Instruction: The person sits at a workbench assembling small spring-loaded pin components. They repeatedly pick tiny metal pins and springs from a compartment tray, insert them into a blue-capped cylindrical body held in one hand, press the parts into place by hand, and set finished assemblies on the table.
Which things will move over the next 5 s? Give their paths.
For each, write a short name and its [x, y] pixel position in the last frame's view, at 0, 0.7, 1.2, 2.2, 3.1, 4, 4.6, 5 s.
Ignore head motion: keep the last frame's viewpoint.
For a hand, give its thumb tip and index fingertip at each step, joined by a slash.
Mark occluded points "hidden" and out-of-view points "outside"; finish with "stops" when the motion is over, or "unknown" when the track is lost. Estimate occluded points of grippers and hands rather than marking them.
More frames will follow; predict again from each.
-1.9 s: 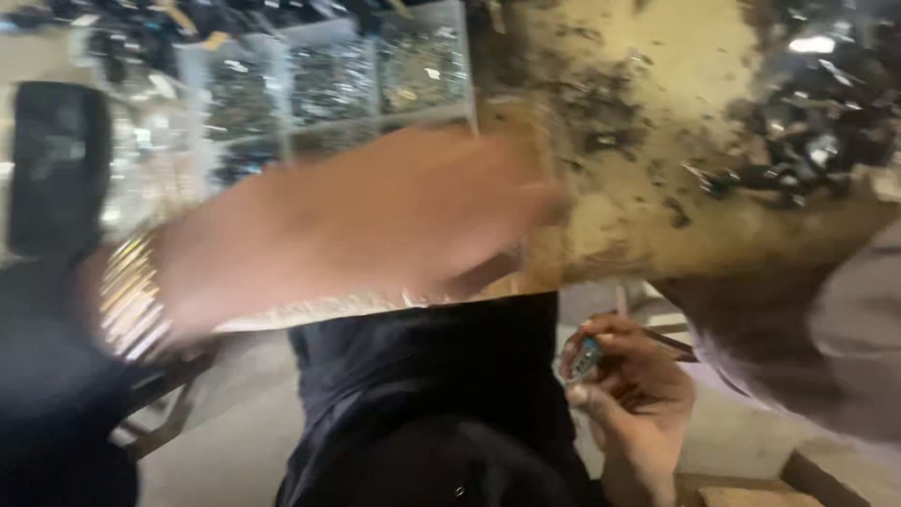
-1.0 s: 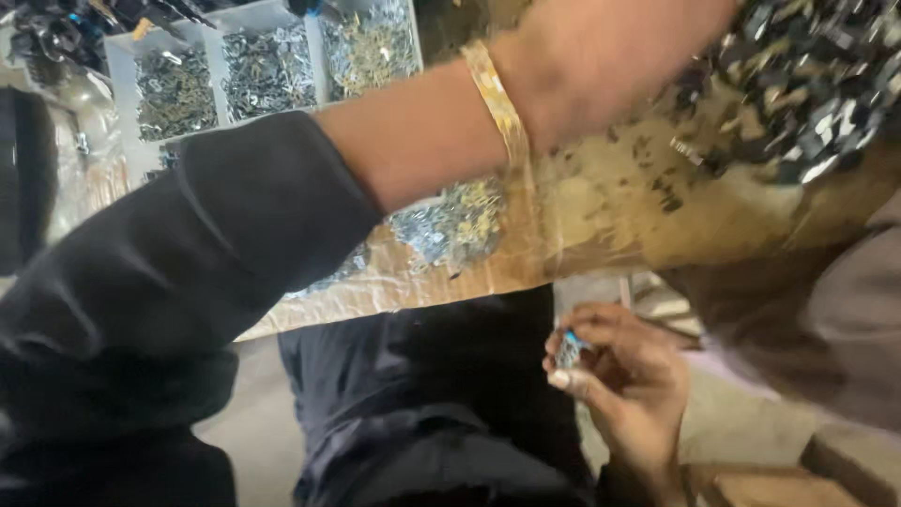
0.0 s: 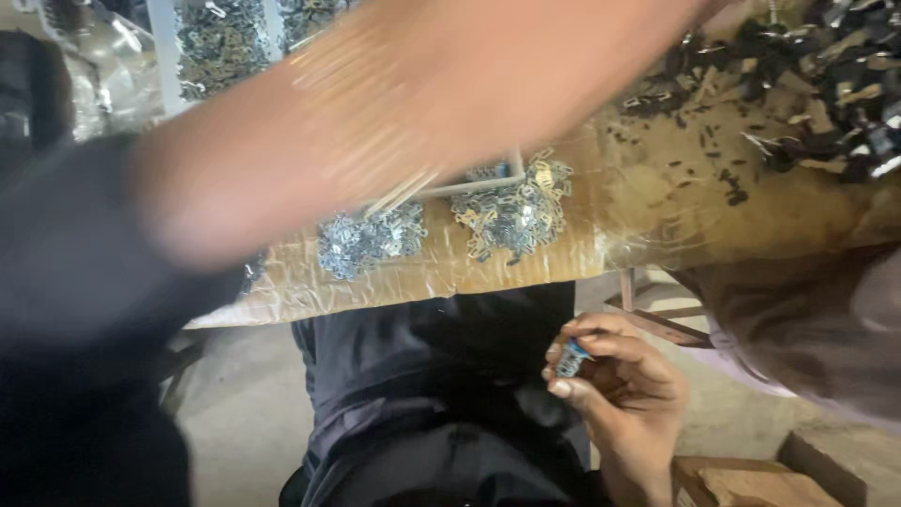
grey lock cylinder with blue cap: [570, 359] [696, 259] [649, 308] [430, 357] [483, 370] [529, 368] [539, 356] [483, 350]
left hand: [598, 109]/[610, 80] [531, 285]/[545, 260] [300, 389]/[280, 392] [298, 346]/[294, 316] [348, 349]/[347, 337] [469, 347]/[470, 314] [454, 298]/[461, 274] [443, 362]/[431, 344]
right hand: [556, 391]/[588, 348] [677, 282]/[737, 245] [632, 339]/[679, 281] [427, 392]/[430, 336] [475, 396]/[483, 340] [514, 398]/[532, 347] [526, 383]/[546, 330] [483, 384]/[486, 337]

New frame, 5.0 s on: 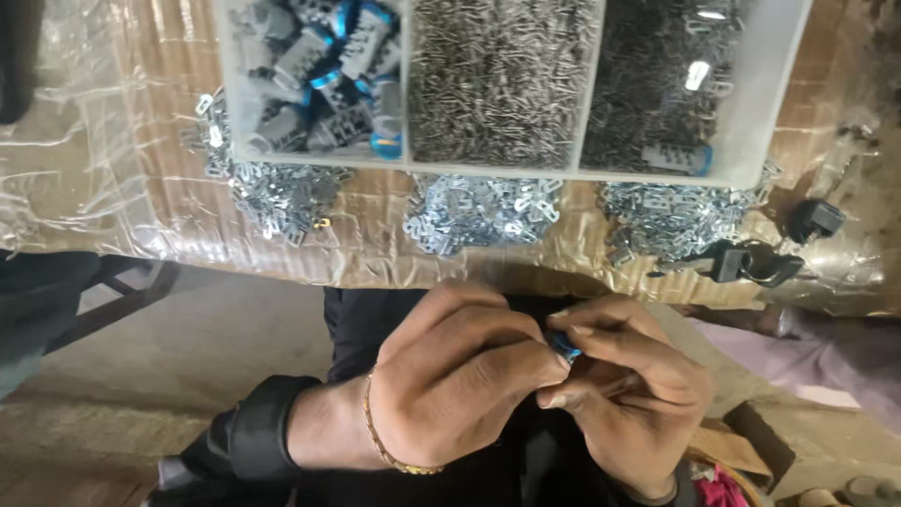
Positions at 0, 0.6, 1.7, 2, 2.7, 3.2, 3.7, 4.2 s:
grey lock cylinder with blue cap: [563, 349] [542, 373] [571, 355] [571, 349] [479, 365] [522, 381] [542, 385] [526, 355]
left hand: [529, 369]/[530, 358] [529, 398]/[523, 356] [470, 306]/[495, 281] [459, 359]/[463, 338] [418, 339]/[423, 310] [403, 298]/[347, 209] [385, 297]/[368, 244] [405, 265]/[346, 173]
right hand: [555, 387]/[572, 338] [541, 404]/[553, 356] [550, 382]/[590, 330] [550, 386]/[591, 321] [496, 383]/[493, 333] [521, 410]/[535, 356] [541, 421]/[558, 367] [520, 389]/[539, 334]

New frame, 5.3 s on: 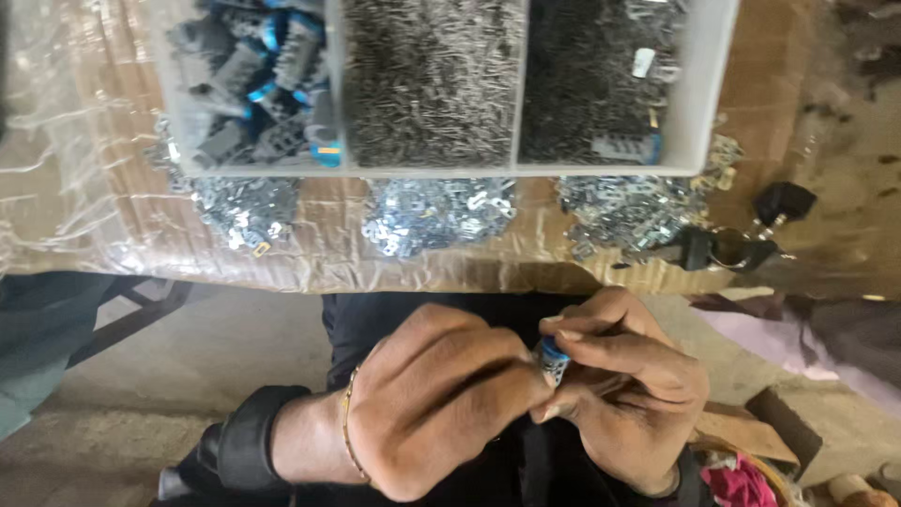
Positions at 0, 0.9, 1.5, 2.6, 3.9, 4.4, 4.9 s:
grey lock cylinder with blue cap: [553, 362] [602, 371] [553, 351] [541, 346] [471, 394] [890, 133] hidden
bunch of black-headed keys on a ring: [739, 237] [739, 237] [739, 237] [739, 237] [388, 391] hidden hidden
left hand: [531, 392]/[523, 368] [500, 319]/[515, 300] [508, 387]/[516, 373] [401, 291]/[409, 281] [432, 426]/[393, 401] [313, 61]/[290, 11] outside
right hand: [548, 396]/[565, 345] [601, 399]/[620, 348] [545, 385]/[565, 337] [530, 374]/[556, 322] [488, 403]/[489, 381] [820, 210]/[857, 196] [685, 147]/[713, 47]

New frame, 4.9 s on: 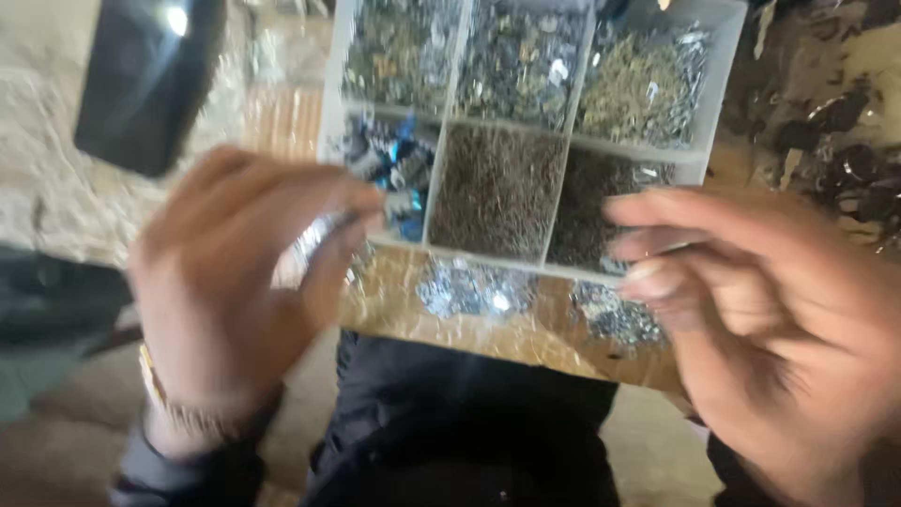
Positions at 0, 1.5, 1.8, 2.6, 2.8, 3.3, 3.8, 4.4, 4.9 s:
grey lock cylinder with blue cap: [321, 234] [583, 211] [575, 221] [566, 215] [570, 204] [590, 198] [569, 211] [577, 205] [585, 198]
left hand: [427, 159]/[417, 151] [542, 216]/[530, 186] [541, 223]/[520, 193] [524, 219]/[518, 206] [556, 188]/[528, 150] [519, 210]/[505, 192] [532, 223]/[526, 192] [523, 198]/[505, 172] [522, 210]/[518, 184]
right hand: [663, 282]/[682, 227] [576, 231]/[606, 182] [566, 237]/[595, 198] [568, 225]/[589, 181] [568, 221]/[597, 161] [576, 217]/[617, 157] [567, 228]/[590, 177] [566, 233]/[596, 176] [575, 222]/[616, 163]

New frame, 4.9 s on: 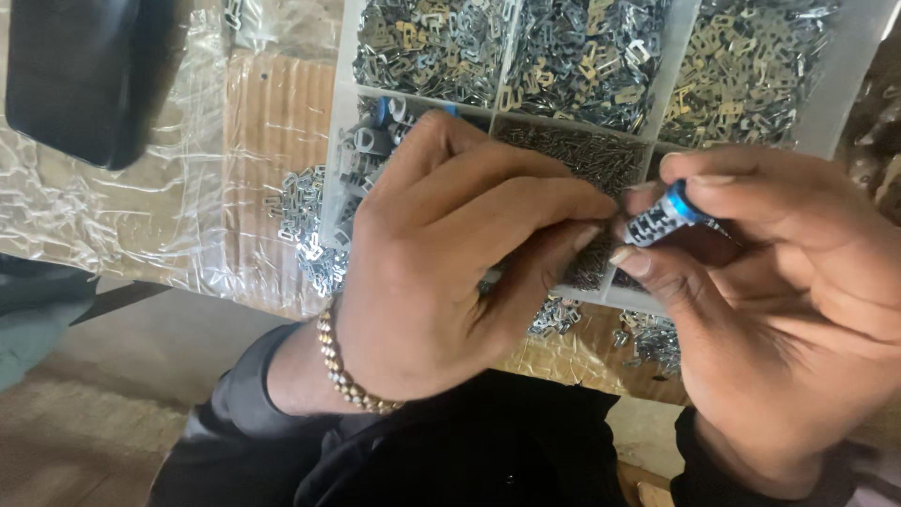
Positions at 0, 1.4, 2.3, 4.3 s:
grey lock cylinder with blue cap: [662, 215] [652, 228] [649, 234] [668, 451]
left hand: [588, 231]/[590, 204] [612, 255]/[609, 225] [586, 255]/[585, 243] [875, 433]/outside
right hand: [644, 242]/[711, 176] [644, 255]/[695, 202] [639, 249]/[702, 204] [646, 473]/[694, 452]

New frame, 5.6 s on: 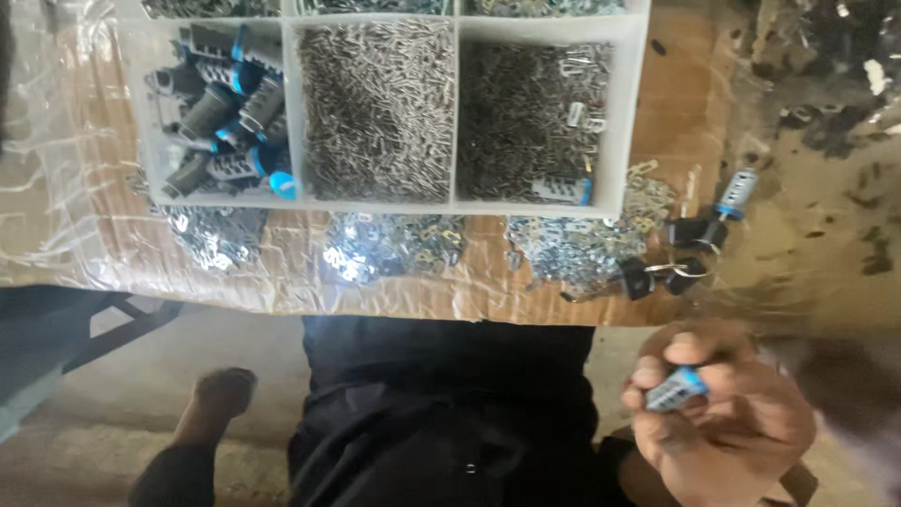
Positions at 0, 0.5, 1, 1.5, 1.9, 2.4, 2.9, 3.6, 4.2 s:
grey lock cylinder with blue cap: [674, 390] [475, 385] [424, 383] [441, 391] [466, 400] [545, 390] [479, 390] [553, 409] [490, 388]
left hand: [268, 360]/[270, 348] [269, 331]/[248, 300] [273, 313]/[259, 270] [258, 327]/[268, 289] [351, 402]/[372, 369] [516, 426]/[530, 405] [435, 426]/[449, 406] [459, 347]/[469, 333] [455, 427]/[469, 399]
right hand: [637, 416]/[714, 378] [466, 415]/[475, 360] [423, 419]/[430, 367] [434, 422]/[444, 370] [459, 422]/[480, 367] [536, 423]/[556, 376] [480, 423]/[489, 380] [541, 433]/[572, 387] [485, 429]/[496, 374]

